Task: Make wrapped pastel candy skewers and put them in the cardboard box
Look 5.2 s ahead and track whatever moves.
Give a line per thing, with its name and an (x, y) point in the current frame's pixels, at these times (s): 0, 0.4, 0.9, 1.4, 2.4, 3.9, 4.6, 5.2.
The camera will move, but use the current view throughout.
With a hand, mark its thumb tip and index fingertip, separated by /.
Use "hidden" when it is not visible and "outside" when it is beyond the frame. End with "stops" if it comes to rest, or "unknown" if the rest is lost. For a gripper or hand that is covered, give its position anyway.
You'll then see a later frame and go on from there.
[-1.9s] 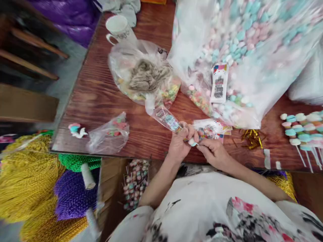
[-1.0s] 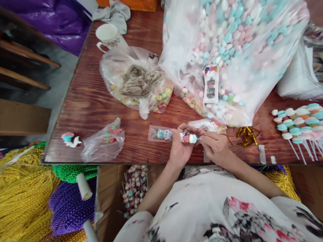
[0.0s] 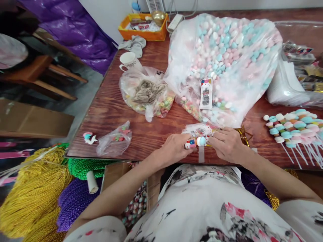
pastel candy skewer with blue end candy: (200, 141) (199, 146) (198, 153) (200, 143) (193, 135) (190, 145) (195, 148) (198, 158)
clear printed candy wrapper: (190, 144) (191, 147) (190, 158) (193, 145) hidden (188, 148) (192, 151) (196, 163)
left hand: (195, 148)/(189, 148) (197, 150)/(191, 151) (205, 170)/(194, 168) (195, 149)/(194, 147) (195, 143)/(195, 142) (203, 155)/(196, 153) (209, 163)/(201, 158) (202, 185)/(196, 173)
right hand: (212, 140)/(212, 145) (207, 146)/(209, 147) (207, 147)/(209, 152) (208, 139)/(210, 143) (194, 139)/(193, 144) (195, 133)/(197, 135) (198, 135)/(202, 139) (197, 146)/(199, 149)

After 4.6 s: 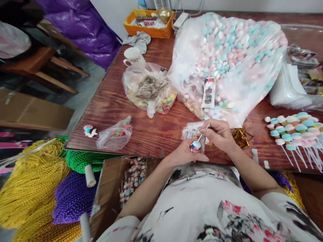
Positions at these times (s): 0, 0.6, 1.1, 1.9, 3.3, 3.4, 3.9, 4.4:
pastel candy skewer with blue end candy: (196, 145) (198, 155) (201, 138) (204, 140) (196, 129) (195, 130) (195, 131) (196, 133)
clear printed candy wrapper: (193, 148) (196, 160) (197, 143) (197, 147) (193, 135) (192, 136) (192, 138) (192, 139)
left hand: (210, 161)/(201, 156) (202, 182)/(196, 170) (204, 145)/(201, 136) (207, 155)/(204, 149) (196, 138)/(195, 130) (195, 139)/(193, 129) (193, 140)/(193, 130) (198, 141)/(199, 137)
right hand: (200, 132)/(203, 136) (199, 142)/(200, 146) (210, 119)/(215, 128) (215, 121)/(217, 128) (196, 138)/(198, 139) (196, 138)/(197, 140) (196, 138)/(201, 137) (201, 141)/(199, 142)

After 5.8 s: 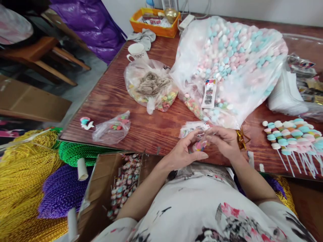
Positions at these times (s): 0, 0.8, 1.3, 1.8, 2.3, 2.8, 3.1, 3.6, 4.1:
pastel candy skewer with blue end candy: (199, 145) (196, 137) (201, 142) (198, 147) (199, 146) (198, 155) (196, 156) (193, 156) (195, 153)
clear printed candy wrapper: (199, 146) (198, 138) (201, 141) (198, 150) (198, 149) (198, 157) (196, 157) (193, 157) (194, 156)
left hand: (207, 155)/(205, 134) (191, 129)/(191, 135) (201, 141)/(204, 140) (199, 138)/(201, 141) (204, 139)/(202, 147) (204, 155)/(198, 163) (197, 156)/(197, 154) (200, 160)/(197, 164) (194, 154)/(194, 158)
right hand: (207, 138)/(205, 137) (197, 143)/(200, 128) (206, 136)/(203, 136) (202, 140)/(202, 142) (208, 136)/(203, 136) (210, 147)/(203, 151) (205, 145)/(201, 148) (204, 157)/(204, 161) (215, 148)/(213, 148)

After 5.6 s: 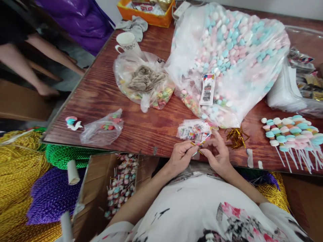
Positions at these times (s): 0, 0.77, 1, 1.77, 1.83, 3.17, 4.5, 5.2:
pastel candy skewer with blue end candy: (193, 153) (204, 155) (201, 153) (181, 196) (182, 195) (198, 150) hidden hidden
clear printed candy wrapper: (192, 155) (202, 155) (200, 154) (177, 195) (177, 194) (198, 153) hidden hidden
gold twist tie: (197, 147) (203, 150) (200, 148) (195, 202) (197, 200) hidden hidden hidden
left hand: (198, 147)/(196, 157) (201, 162)/(198, 162) (199, 162)/(195, 161) (199, 205)/(197, 204) (198, 207)/(196, 205) (209, 147)/(201, 115) (119, 171)/(118, 180) (197, 141)/(197, 139)
right hand: (202, 150)/(208, 132) (202, 160)/(202, 157) (200, 159)/(203, 159) (205, 195)/(201, 197) (205, 195)/(199, 196) (197, 139)/(198, 142) (206, 145)/(207, 147) (240, 144)/(237, 146)

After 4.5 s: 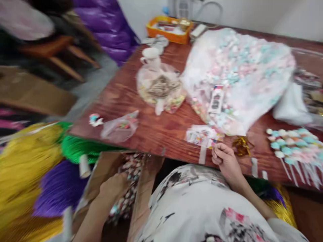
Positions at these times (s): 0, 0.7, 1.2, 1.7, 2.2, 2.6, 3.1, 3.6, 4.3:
pastel candy skewer with pink end candy: hidden hidden hidden hidden hidden outside (289, 149) (286, 154) (227, 139)
clear printed candy wrapper: hidden (204, 136) (205, 127) (206, 128) (199, 129) (201, 132) (201, 129) (200, 138) (200, 139)
left hand: (134, 164)/(132, 173) (208, 145)/(208, 144) (204, 136)/(210, 136) (205, 134)/(207, 134) (207, 136)/(208, 135) (209, 140)/(210, 136) (207, 134)/(204, 136) (202, 136)/(202, 139) (204, 135)/(202, 138)
right hand: (217, 150)/(218, 152) (250, 153)/(247, 155) outside outside outside outside (313, 149)/(306, 150) (303, 151)/(298, 153) (253, 146)/(247, 146)

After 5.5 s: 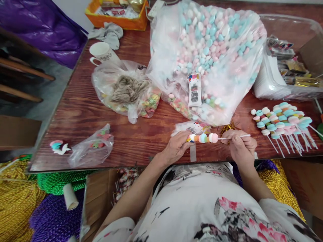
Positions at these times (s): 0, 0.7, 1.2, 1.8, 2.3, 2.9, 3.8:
pastel candy skewer with pink end candy: (203, 138) (205, 151) (206, 150) (205, 157) (199, 154) (195, 150) (193, 138)
clear printed candy wrapper: (189, 139) (195, 156) (202, 154) (198, 167) (195, 156) (193, 152) (193, 138)
left hand: (192, 145)/(195, 140) (212, 165)/(208, 146) (212, 163)/(207, 130) (206, 195)/(196, 180) (210, 169)/(201, 163) (205, 162)/(204, 153) (193, 135)/(193, 141)
right hand: (234, 138)/(229, 140) (223, 135)/(218, 142) (216, 136)/(213, 142) (221, 138)/(217, 141) (207, 144)/(208, 154) (198, 148)/(198, 155) (202, 142)/(201, 133)

